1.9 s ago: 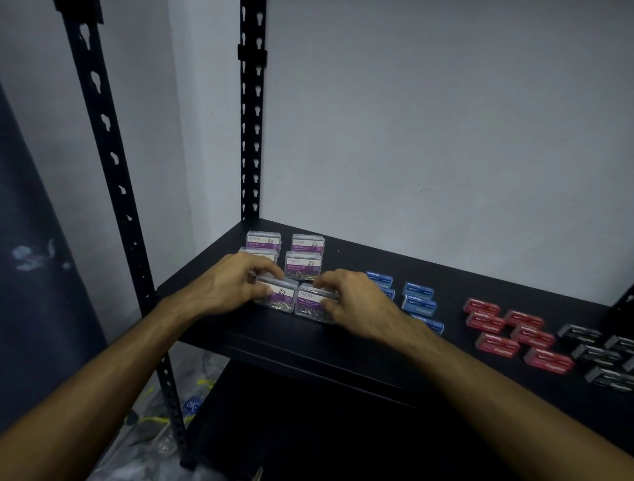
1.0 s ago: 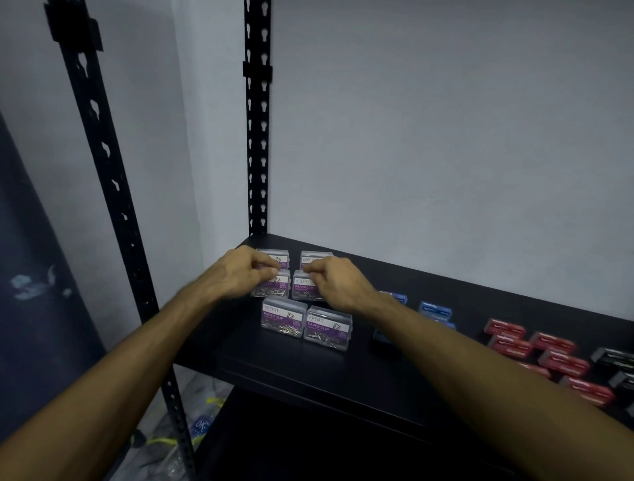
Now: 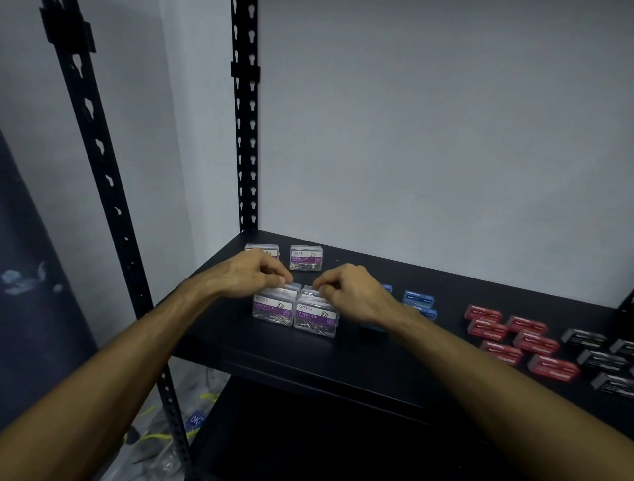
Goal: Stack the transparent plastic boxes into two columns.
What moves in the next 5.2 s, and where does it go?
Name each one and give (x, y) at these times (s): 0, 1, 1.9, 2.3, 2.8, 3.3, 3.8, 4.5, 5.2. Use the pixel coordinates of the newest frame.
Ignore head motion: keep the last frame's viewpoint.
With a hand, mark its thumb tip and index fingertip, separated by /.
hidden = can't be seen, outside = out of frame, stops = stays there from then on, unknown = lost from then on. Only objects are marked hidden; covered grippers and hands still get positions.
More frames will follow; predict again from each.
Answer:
transparent plastic box with purple label: (263, 252) (263, 252) (265, 257) (273, 258) (279, 267) (286, 275) stops
transparent plastic box with purple label: (306, 258) (306, 258) (304, 256) (302, 259) (309, 271) (319, 280) (322, 285) stops
left hand: (285, 278)/(294, 278) (278, 312)/(293, 282) (266, 247)/(271, 240) (274, 247)/(279, 243) (279, 260)/(288, 256) (287, 265)/(296, 267) (288, 271)/(301, 272) (276, 315)/(295, 267) (277, 312)/(296, 265)
right hand: (323, 284)/(312, 284) (310, 320)/(313, 279) (312, 245)/(305, 237) (311, 247)/(302, 245) (318, 257)/(308, 255) (332, 268)/(318, 268) (337, 275)/(322, 272) (310, 323)/(316, 272) (311, 323)/(316, 267)

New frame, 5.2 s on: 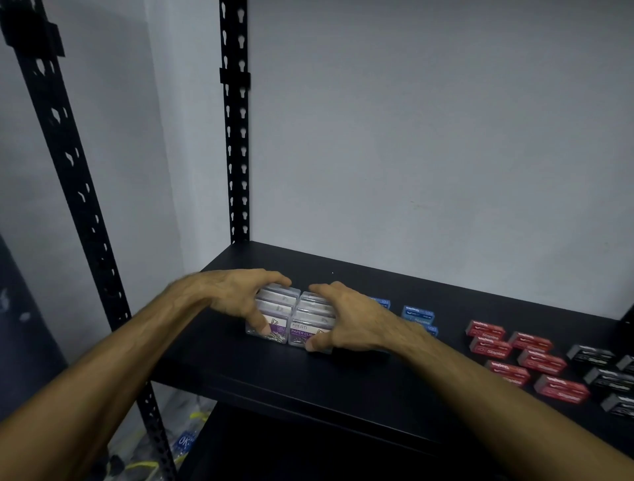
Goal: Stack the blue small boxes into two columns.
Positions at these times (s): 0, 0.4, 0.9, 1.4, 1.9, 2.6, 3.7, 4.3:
transparent plastic box with purple label: (308, 334) (334, 343) stops
small blue staple box: (374, 342) (374, 342) (374, 342) (382, 345) (386, 350) (386, 351) (380, 354) (380, 353)
small blue staple box: hidden (427, 358) (427, 358) (417, 354) (413, 357) (413, 359) (413, 362) (415, 364)
left hand: (268, 332)/(289, 280) (286, 303)/(294, 241) (396, 330)/(397, 317) (384, 343)/(392, 336) (393, 347)/(402, 338) (392, 349)/(404, 338) (403, 343)/(402, 322) (382, 320)/(387, 313)
right hand: (305, 344)/(310, 282) (329, 321)/(337, 268) (424, 341)/(419, 332) (423, 352)/(416, 347) (417, 354)/(409, 348) (418, 359)/(410, 350) (416, 360)/(415, 346) (425, 326)/(415, 321)

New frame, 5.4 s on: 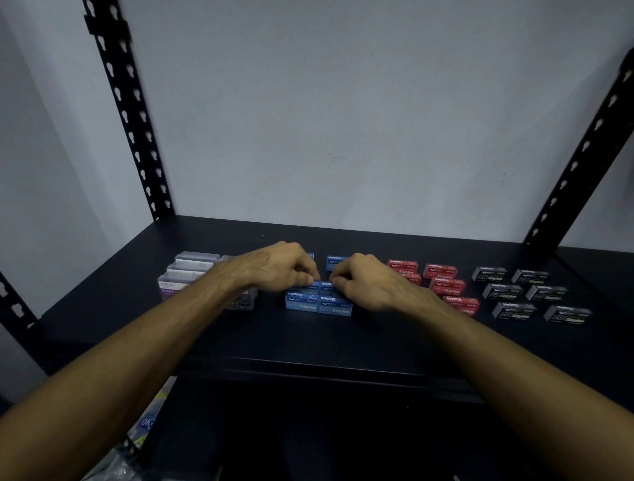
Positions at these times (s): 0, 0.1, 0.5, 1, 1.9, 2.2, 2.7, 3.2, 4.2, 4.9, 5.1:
small blue staple box: (308, 258) (308, 258) (308, 258) (308, 258) (302, 259) (300, 259) (310, 260) (311, 266) (305, 287) stops
small blue staple box: (337, 263) (337, 263) (337, 263) (337, 263) (337, 263) (338, 262) (331, 262) (330, 267) (331, 289) stops
left hand: (312, 278)/(320, 283) (312, 279)/(320, 285) (312, 283)/(319, 288) (309, 307)/(317, 293) (321, 269)/(314, 260) (305, 256)/(308, 241) (311, 261)/(315, 258) (313, 263)/(319, 263) (310, 279)/(318, 286) (303, 310)/(314, 292) (303, 310)/(314, 292)
right hand: (335, 275)/(330, 283) (335, 277)/(330, 286) (333, 282)/(329, 291) (328, 310)/(327, 294) (322, 285)/(331, 276) (341, 263)/(338, 242) (339, 261)/(328, 256) (337, 258)/(327, 267) (333, 279)/(325, 286) (327, 311)/(325, 289) (327, 311)/(324, 288)

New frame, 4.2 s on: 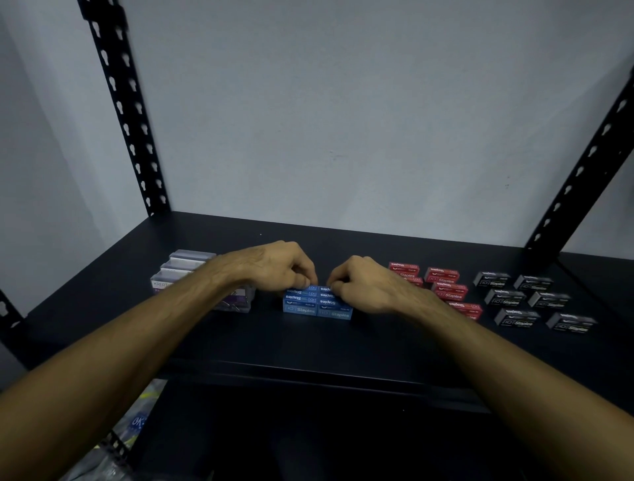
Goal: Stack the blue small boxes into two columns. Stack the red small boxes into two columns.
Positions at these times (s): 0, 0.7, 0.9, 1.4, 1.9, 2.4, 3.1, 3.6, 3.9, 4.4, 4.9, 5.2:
small red staple box: (410, 307) (410, 307) (410, 307) (410, 307) (414, 305) (421, 305) (409, 312) (407, 315) (401, 316) stops
small red staple box: (467, 310) (467, 310) (467, 310) (465, 312) (464, 313) (456, 312) (432, 315) stops
small red staple box: (450, 291) (450, 291) (450, 291) (450, 291) (450, 291) (450, 291) hidden hidden hidden (438, 291) (426, 289) (425, 292)
left hand: (309, 281)/(317, 288) (302, 313)/(313, 294) (302, 313)/(313, 294) (342, 283)/(335, 246) (423, 299)/(423, 285) (430, 308)/(433, 303) (415, 316)/(418, 310) (413, 318)/(418, 310) (430, 292)/(419, 284) (417, 283)/(416, 281) (417, 284)/(417, 281) (416, 287)/(416, 289)
right hand: (333, 281)/(324, 288) (326, 315)/(324, 291) (326, 315)/(324, 290) (344, 275)/(350, 241) (452, 292)/(442, 281) (468, 310)/(459, 312) (445, 311)/(430, 309) (441, 315)/(428, 312) (445, 291)/(440, 285) (458, 288)/(445, 287) (444, 287)/(430, 289) (436, 282)/(430, 295)

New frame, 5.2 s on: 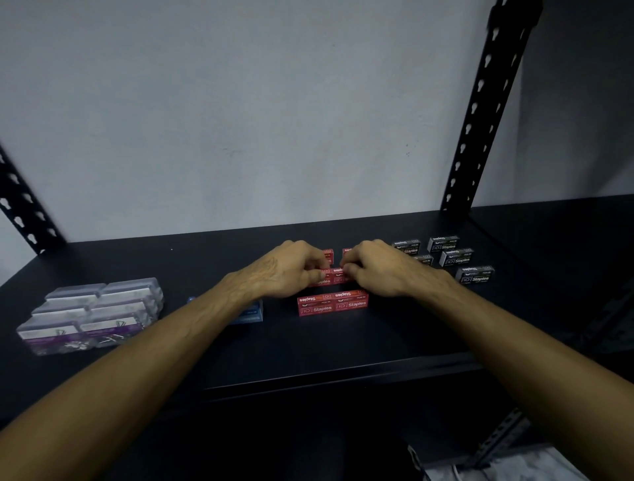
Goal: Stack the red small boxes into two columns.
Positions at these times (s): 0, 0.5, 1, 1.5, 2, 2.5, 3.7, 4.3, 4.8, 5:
small red staple box: (322, 278) (320, 288) (320, 293) (317, 292) (318, 292) (314, 296) stops
small red staple box: (342, 275) (339, 286) (342, 292) stops
small red staple box: (326, 256) (326, 256) (326, 256) (326, 256) (326, 256) (322, 257) (324, 263) (318, 282) (315, 290) (314, 289)
small red staple box: (348, 253) (348, 253) (348, 253) (348, 253) (348, 253) (354, 255) (342, 260) (340, 280) (339, 286) (339, 286)
left hand: (327, 272)/(329, 274) (321, 277)/(326, 282) (330, 294)/(329, 293) (324, 308)/(329, 291) (330, 305)/(328, 287) (323, 255)/(322, 243) (325, 259)/(329, 260) (321, 271)/(326, 279) (322, 278)/(327, 283) (330, 280)/(330, 281)
right hand: (346, 263)/(344, 277) (341, 272)/(340, 288) (333, 291)/(336, 296) (340, 308)/(340, 303) (336, 306)/(339, 297) (355, 252)/(350, 234) (349, 257)/(338, 259) (345, 267)/(335, 279) (343, 274)/(335, 287) (332, 293)/(331, 284)

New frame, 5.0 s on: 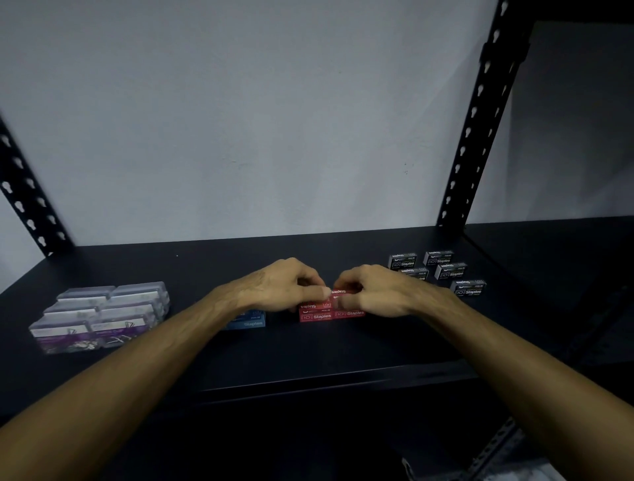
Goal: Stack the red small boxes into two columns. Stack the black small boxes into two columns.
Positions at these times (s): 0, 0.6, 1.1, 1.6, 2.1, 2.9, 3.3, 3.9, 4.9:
small black staple box: hidden hidden hidden hidden (423, 290) (415, 298) (413, 298) (411, 297) (404, 301)
small black staple box: (468, 288) (468, 288) (468, 288) (464, 287) (461, 287) (439, 298) (437, 298) (433, 297) (438, 298)
left hand: (331, 289)/(330, 290) (322, 318)/(324, 294) (330, 303)/(325, 269) (384, 277)/(384, 266) (428, 290)/(426, 277) (415, 299)/(421, 296) (415, 299)/(419, 296) (411, 298)/(415, 295) (416, 270)/(414, 263)
right hand: (332, 301)/(331, 293) (342, 315)/(332, 295) (344, 316)/(339, 265) (405, 284)/(397, 258) (479, 287)/(459, 277) (449, 295)/(435, 298) (450, 295)/(441, 304) (448, 292)/(435, 301) (458, 260)/(442, 259)

